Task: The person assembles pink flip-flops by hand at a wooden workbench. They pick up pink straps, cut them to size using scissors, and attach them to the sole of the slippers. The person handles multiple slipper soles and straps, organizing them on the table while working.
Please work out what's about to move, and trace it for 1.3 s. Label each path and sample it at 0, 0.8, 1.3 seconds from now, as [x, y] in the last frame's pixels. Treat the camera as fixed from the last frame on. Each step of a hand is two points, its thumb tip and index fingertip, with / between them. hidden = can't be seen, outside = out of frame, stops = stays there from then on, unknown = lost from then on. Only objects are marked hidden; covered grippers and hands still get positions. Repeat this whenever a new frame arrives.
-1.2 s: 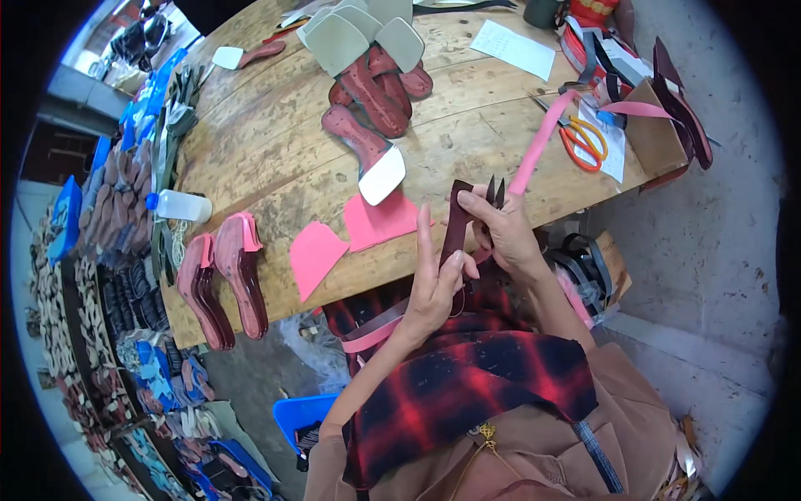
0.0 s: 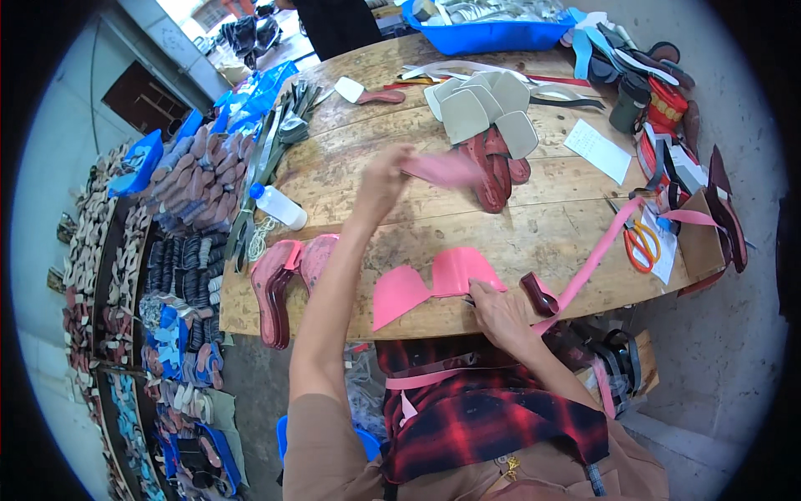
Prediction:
dark red sole with pale toe pad: [441, 168] [492, 308] [492, 309]
long pink strap with maroon backing: [543, 319] [520, 310] [519, 312]
small metal snips: [471, 301] [544, 264] [544, 266]
left hand: [414, 169]/[411, 157] [493, 277]/[503, 290] [498, 285]/[500, 282]
right hand: [480, 306]/[480, 293] [524, 258]/[523, 257] [521, 261]/[521, 264]

